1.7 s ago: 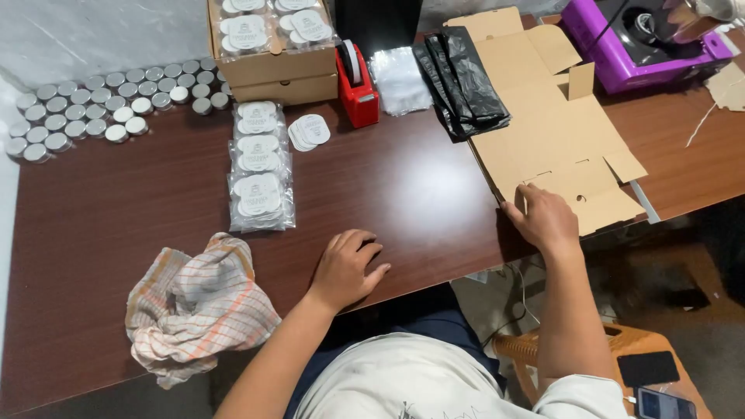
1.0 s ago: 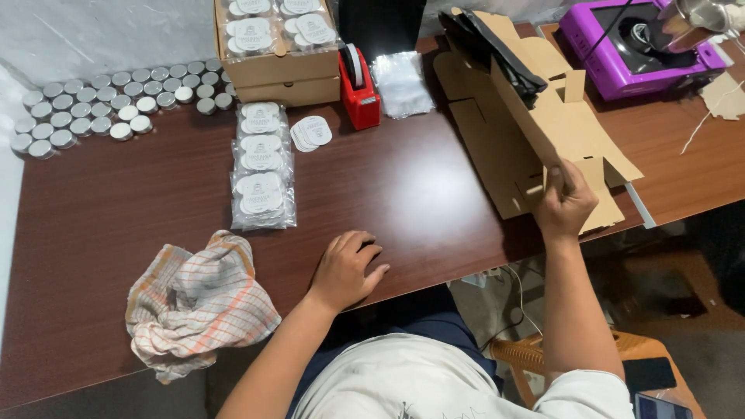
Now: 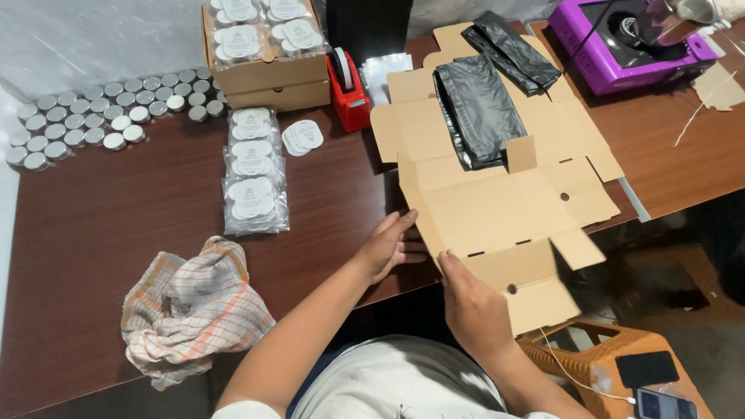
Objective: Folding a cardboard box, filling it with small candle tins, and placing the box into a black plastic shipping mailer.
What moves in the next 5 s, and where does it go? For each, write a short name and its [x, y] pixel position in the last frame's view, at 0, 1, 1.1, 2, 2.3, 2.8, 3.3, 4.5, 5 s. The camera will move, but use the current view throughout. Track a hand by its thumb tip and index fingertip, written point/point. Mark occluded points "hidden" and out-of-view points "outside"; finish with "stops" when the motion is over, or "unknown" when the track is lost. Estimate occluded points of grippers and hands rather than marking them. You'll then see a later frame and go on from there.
brown cardboard box: [489, 209] [449, 233] [449, 234] [389, 215] [384, 213] [382, 221] [383, 222] [373, 217] [372, 212]
wide stack of black plastic mailers: [480, 111] [487, 116] [497, 109] [511, 127] [516, 131] [534, 150] stops
left hand: [415, 213]/[422, 213] [407, 240]/[403, 231] [406, 241]/[405, 232] [337, 193]/[354, 180] [340, 186]/[349, 161] [339, 190]/[345, 163] [342, 192]/[347, 172] [326, 235]/[311, 199] [325, 230]/[311, 201]
right hand: [450, 281]/[443, 254] [468, 170]/[462, 151] [473, 160]/[469, 144] [471, 167]/[494, 149] [478, 182]/[535, 156] [459, 213]/[484, 188] [429, 329]/[398, 281] [376, 272]/[361, 242] [378, 273]/[340, 241]

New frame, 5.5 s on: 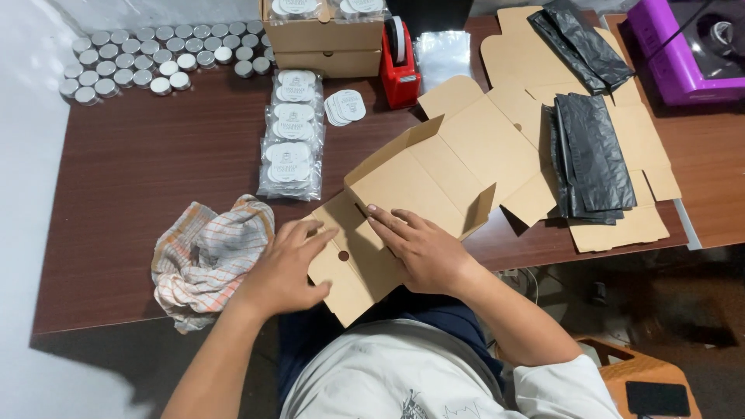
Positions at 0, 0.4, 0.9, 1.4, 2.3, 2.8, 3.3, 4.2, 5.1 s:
left hand: [329, 288]/[335, 233] [322, 261]/[335, 258] [357, 238]/[348, 178] [326, 142]/[306, 128] [351, 136]/[350, 135] [329, 168]/[338, 155] [347, 167]/[346, 163] [383, 170]/[354, 159] [333, 203]/[373, 170]
right hand: [406, 263]/[369, 219] [401, 265]/[369, 221] [399, 290]/[374, 226] [389, 279]/[382, 217] [389, 289]/[374, 227] [386, 304]/[373, 243] [381, 302]/[376, 251] [383, 296]/[395, 229] [388, 279]/[405, 224]

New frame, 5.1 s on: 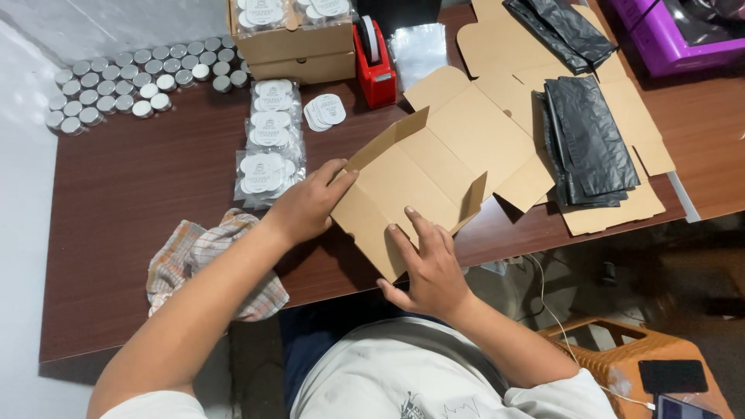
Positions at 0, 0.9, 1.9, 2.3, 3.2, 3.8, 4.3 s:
brown cardboard box: [403, 192] [403, 194] [382, 199] [371, 207] [372, 210] [376, 211] [369, 213]
left hand: [320, 208]/[356, 173] [359, 222]/[357, 216] [383, 276]/[382, 259] [374, 279]/[362, 271] [375, 278]/[351, 273] [375, 276]/[351, 275] [315, 234]/[306, 239]
right hand: [378, 280]/[390, 224] [401, 257]/[402, 248] [423, 247]/[430, 237] [438, 255]/[439, 239] [422, 173]/[429, 124] [413, 196]/[414, 141] [409, 242]/[402, 208]

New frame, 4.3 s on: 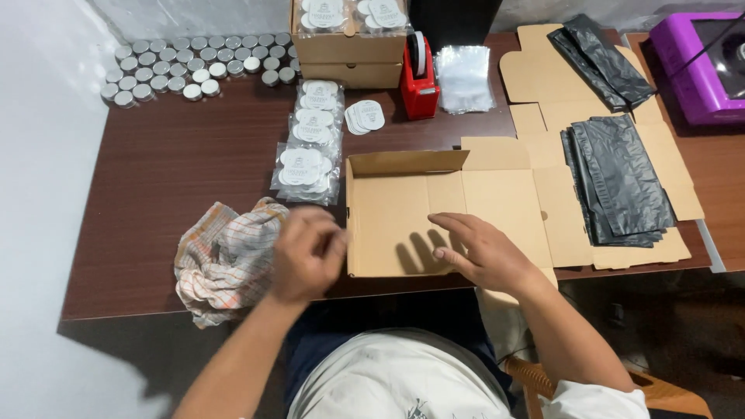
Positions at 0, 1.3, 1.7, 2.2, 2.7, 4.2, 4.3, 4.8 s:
clear packets of candle tins: [305, 171] [406, 172] [404, 206] [385, 237] [383, 252] [378, 252] [378, 252] hidden
clear packets of candle tins: hidden [314, 182] [314, 182] [314, 182] [314, 182] [315, 177] [316, 182] [385, 246]
left hand: [347, 232]/[337, 235] [421, 199]/[403, 142] [416, 236]/[411, 182] [391, 267]/[404, 228] [391, 297]/[400, 233] [324, 203]/[304, 177] [323, 204]/[303, 178] [381, 266]/[401, 224]
right hand: [435, 252]/[431, 218] [425, 248]/[427, 217] [427, 247]/[428, 219] [428, 246]/[430, 228] stops

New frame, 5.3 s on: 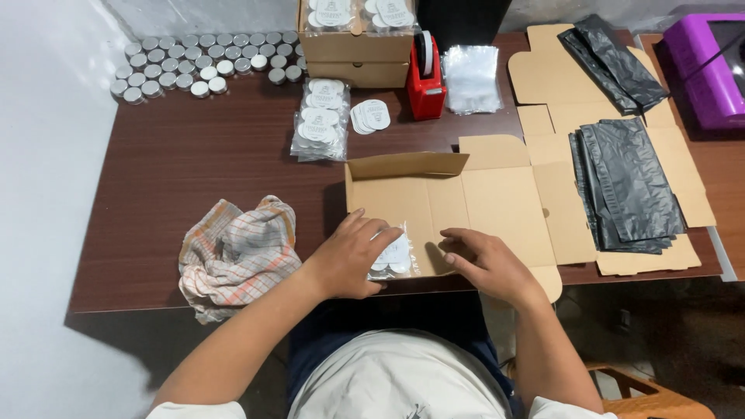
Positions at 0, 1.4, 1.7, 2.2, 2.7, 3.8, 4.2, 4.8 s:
clear packets of candle tins: [319, 130] [322, 126] [321, 131] [399, 190] [387, 190] [383, 192] stops
left hand: [379, 290]/[400, 232] [337, 146]/[293, 113] [333, 152]/[298, 119] [381, 217]/[413, 165] [360, 214]/[400, 167] [413, 225]/[406, 190] [401, 267]/[408, 233] [370, 138]/[369, 129]
right hand: [445, 249]/[444, 233] [460, 223]/[458, 202] stops

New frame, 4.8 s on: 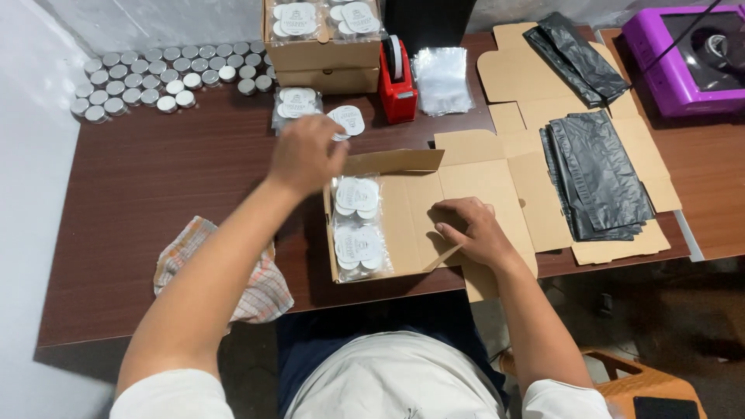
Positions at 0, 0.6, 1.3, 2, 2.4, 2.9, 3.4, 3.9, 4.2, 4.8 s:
single clear packet of candle tins: [298, 102] [301, 107] [308, 140] [355, 166] [360, 163] [354, 165] stops
clear packets of candle tins: [293, 114] [293, 114] [293, 114] [293, 114] [293, 114] [299, 110] [306, 119] [304, 113] [397, 158] [418, 235]
left hand: [346, 145]/[345, 136] [300, 118]/[288, 100] [302, 141]/[302, 124] [337, 164]/[338, 167] [348, 173]/[363, 162] [302, 105]/[281, 89] [313, 129]/[287, 116] [315, 128]/[291, 103] [391, 179]/[406, 147] [397, 238]/[412, 221]

